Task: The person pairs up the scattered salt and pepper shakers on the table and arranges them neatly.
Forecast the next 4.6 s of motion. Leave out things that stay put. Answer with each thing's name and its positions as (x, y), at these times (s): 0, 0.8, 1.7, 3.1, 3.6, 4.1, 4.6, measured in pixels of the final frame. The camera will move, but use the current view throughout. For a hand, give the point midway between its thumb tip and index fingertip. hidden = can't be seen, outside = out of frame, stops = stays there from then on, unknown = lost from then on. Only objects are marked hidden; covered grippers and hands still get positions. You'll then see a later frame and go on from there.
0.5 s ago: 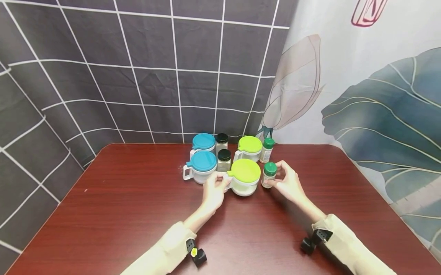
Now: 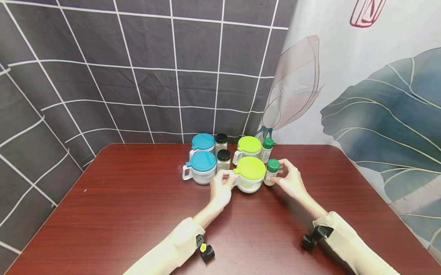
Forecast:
left hand: (238, 175) (241, 177) (242, 177) (245, 170) (246, 168) (243, 168) (240, 176)

